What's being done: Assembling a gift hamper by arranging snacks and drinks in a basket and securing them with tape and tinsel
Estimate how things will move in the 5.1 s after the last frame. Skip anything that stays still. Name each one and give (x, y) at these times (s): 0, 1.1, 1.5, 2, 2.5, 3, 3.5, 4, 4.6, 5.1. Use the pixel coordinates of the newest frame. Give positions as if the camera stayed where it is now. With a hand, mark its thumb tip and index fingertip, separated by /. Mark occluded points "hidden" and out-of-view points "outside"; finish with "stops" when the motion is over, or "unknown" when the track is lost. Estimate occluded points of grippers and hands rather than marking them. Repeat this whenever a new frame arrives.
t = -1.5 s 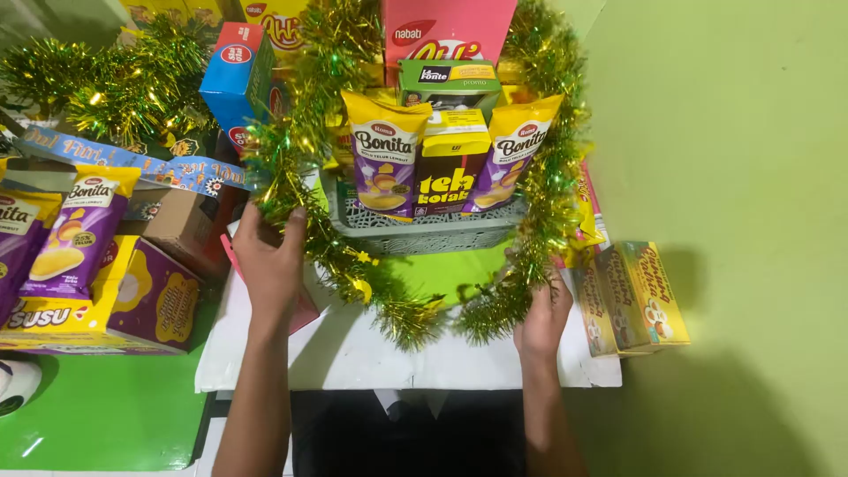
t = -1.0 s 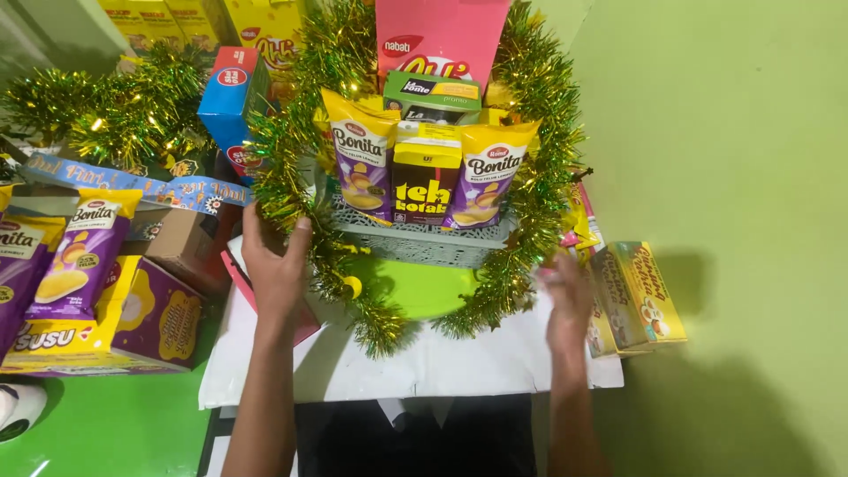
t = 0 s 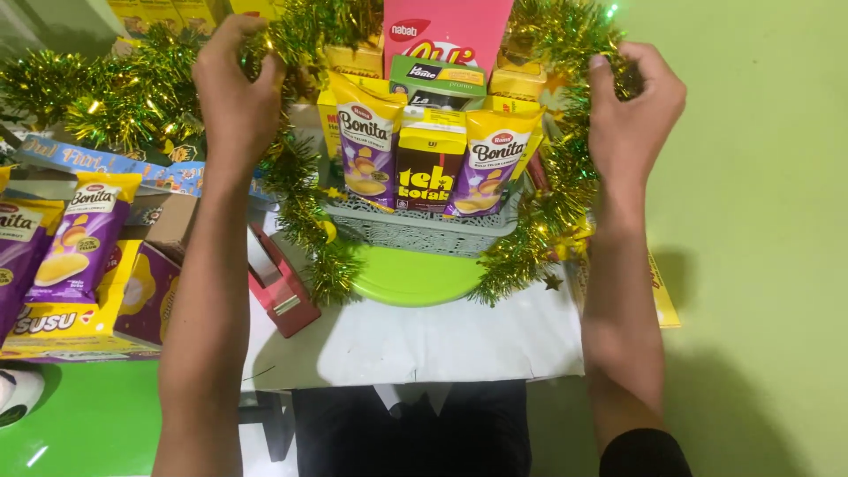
green and gold tinsel garland: (519, 258) (498, 310) (474, 301) (472, 303) (469, 300) (456, 308) stops
left hand: (268, 54)/(269, 28) (329, 250)/(310, 235) (358, 260)/(349, 253) (360, 268)/(337, 248) (383, 298)/(353, 289) (368, 307)/(361, 293) (370, 308)/(365, 296) (363, 314)/(359, 297) (390, 313)/(380, 314) (380, 306)/(368, 303)
right hand: (598, 53)/(597, 54) (515, 259)/(565, 248) (486, 285)/(500, 274) (483, 286)/(494, 319) (483, 296)/(495, 277) (471, 301)/(485, 283) (474, 308)/(490, 290) (476, 309)/(486, 291) (481, 310)/(483, 307) (471, 307)/(493, 330)

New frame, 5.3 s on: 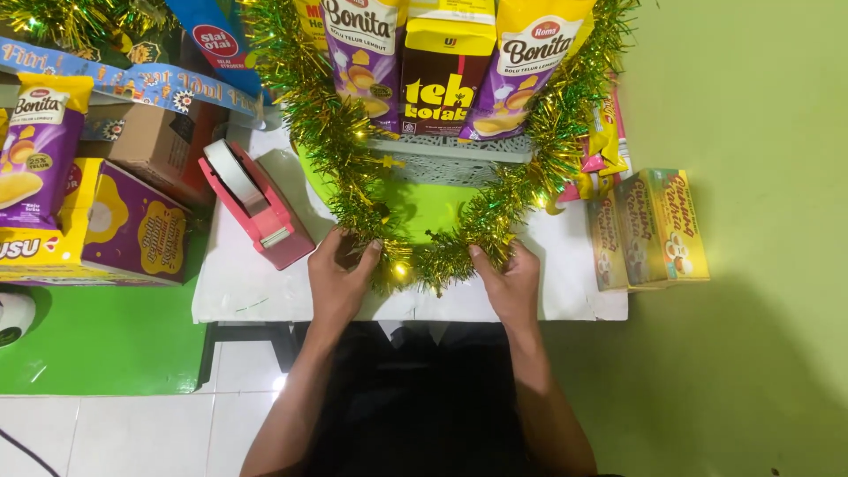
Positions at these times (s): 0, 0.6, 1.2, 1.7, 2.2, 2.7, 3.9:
green and gold tinsel garland: (458, 252) (456, 252) (446, 249) (440, 219) (433, 205) (437, 189) (477, 172)
left hand: (375, 246)/(364, 239) (381, 251)/(371, 244) (400, 249)/(386, 245) (434, 276)/(424, 240) (390, 243)/(378, 213) (367, 215)/(370, 205) (453, 204)/(454, 204)
right hand: (476, 252)/(490, 273) (478, 253)/(489, 271) (461, 272)/(466, 275) (439, 255)/(465, 264) (454, 260)/(465, 242) (490, 227)/(491, 192) (455, 220)/(460, 206)

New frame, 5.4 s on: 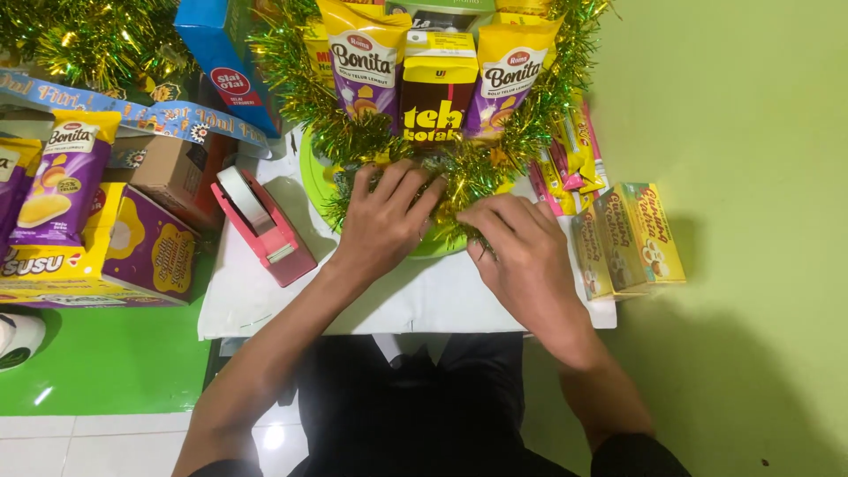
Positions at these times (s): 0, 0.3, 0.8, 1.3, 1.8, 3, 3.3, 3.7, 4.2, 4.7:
green and gold tinsel garland: (458, 172) (467, 178) (453, 178) (452, 171) (460, 184) (473, 177) (476, 178) (517, 179) (396, 160) (387, 149)
left hand: (421, 193)/(440, 184) (436, 189)/(445, 188) (428, 196)/(440, 200) (437, 195)/(449, 187) (432, 181)/(447, 176) (442, 162)/(459, 153) (448, 172)/(455, 163) (518, 213)/(503, 176) (490, 175)/(495, 173) (486, 164)/(485, 172)
right hand: (478, 228)/(462, 222) (470, 244)/(456, 243) (494, 199)/(470, 190) (478, 148)/(461, 138) (453, 224)/(461, 153) (491, 198)/(515, 183) (496, 206)/(509, 211) (488, 223)/(497, 216) (483, 229)/(479, 218) (479, 234)/(479, 222)

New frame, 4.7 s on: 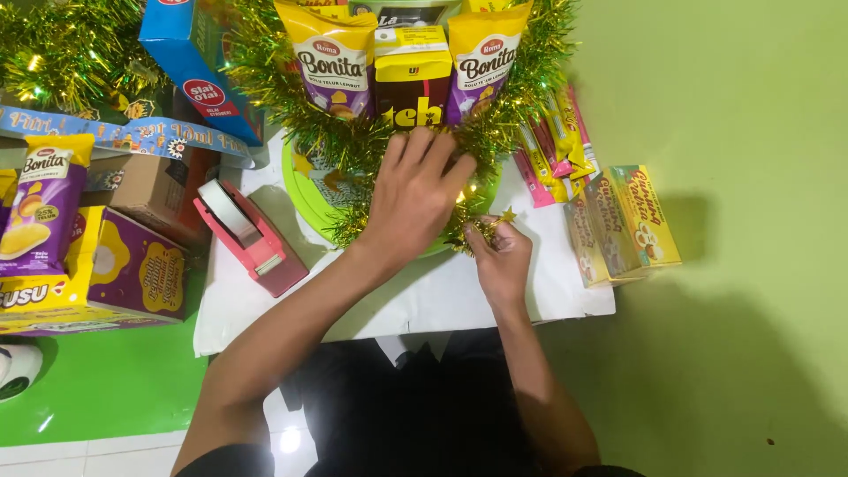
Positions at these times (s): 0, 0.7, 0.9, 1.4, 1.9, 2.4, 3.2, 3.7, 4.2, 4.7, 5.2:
green and gold tinsel garland: (364, 152) (419, 183) (415, 179) (415, 165) (414, 157) (412, 152) stops
left hand: (463, 163)/(463, 170) (376, 208)/(382, 206) (358, 193)/(362, 204) (331, 166)/(339, 181) (328, 166)/(328, 170) (312, 161)/(314, 166) (287, 199)/(281, 182) (309, 186)/(301, 189) (257, 74)/(247, 82) (243, 111)/(207, 70) (295, 224)/(287, 183)
right hand: (467, 230)/(467, 219) (463, 220)/(478, 198) (482, 204)/(484, 197) (515, 184)/(512, 187) (519, 174)/(511, 171) (533, 163)/(520, 152) (543, 179)/(561, 156) (529, 163)/(533, 145) (551, 57)/(555, 44) (575, 69)/(579, 53) (551, 193)/(546, 171)

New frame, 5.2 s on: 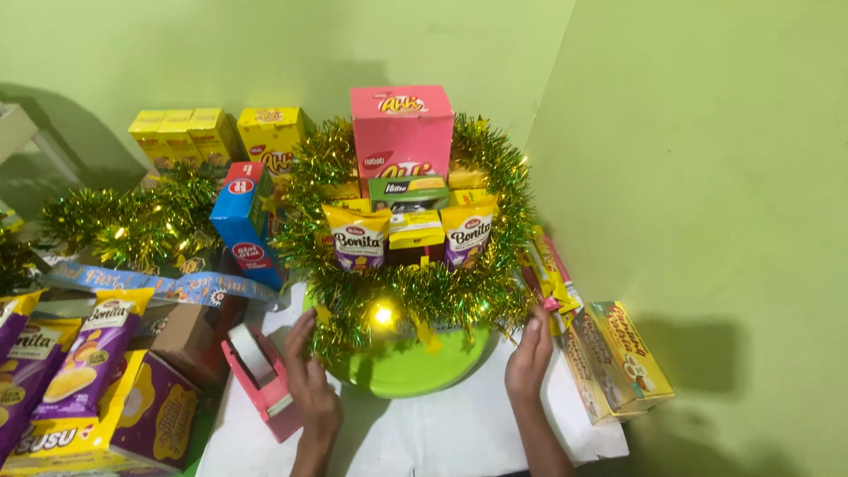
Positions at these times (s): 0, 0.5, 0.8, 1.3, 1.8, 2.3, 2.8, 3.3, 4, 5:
left hand: (314, 358)/(311, 322) (312, 360)/(314, 323) (313, 367)/(316, 327) (320, 377)/(288, 328) (318, 286)/(325, 253) (301, 290)/(305, 257) (346, 326)/(319, 302) (329, 311)/(325, 299) (324, 309)/(318, 295) (350, 352)/(300, 321)
right hand: (537, 322)/(531, 303) (519, 332)/(508, 341) (521, 337)/(511, 346) (559, 303)/(538, 294) (536, 243)/(512, 218) (555, 253)/(535, 221) (497, 303)/(514, 271) (506, 302)/(504, 286) (503, 304)/(502, 295) (467, 356)/(482, 325)

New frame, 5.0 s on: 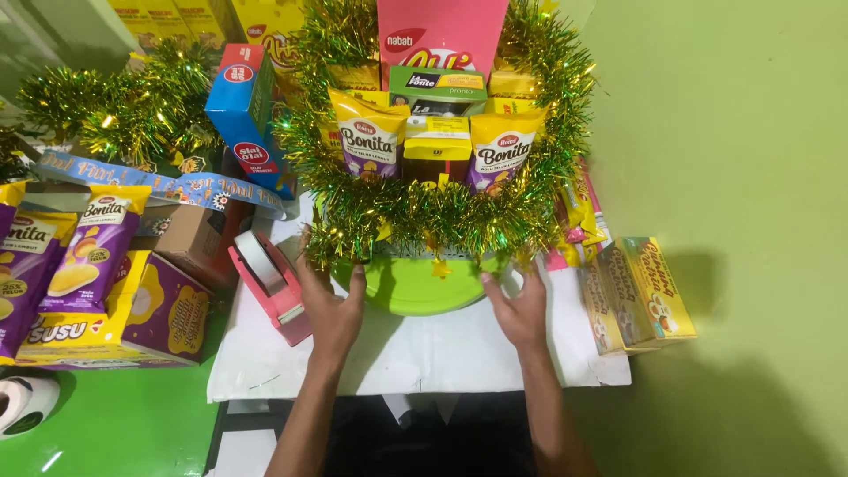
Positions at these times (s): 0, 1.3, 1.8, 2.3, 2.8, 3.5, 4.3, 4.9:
left hand: (363, 270)/(311, 234) (362, 277)/(349, 274) (365, 279)/(350, 289) (364, 277)/(353, 290) (364, 280)/(349, 277) (363, 279)/(349, 290) stops
right hand: (484, 283)/(503, 252) (486, 278)/(501, 268) (488, 271)/(501, 271) (488, 273)/(502, 263) (494, 268)/(508, 254) (497, 272)/(504, 253) (495, 267)/(495, 262) (491, 268)/(496, 277)

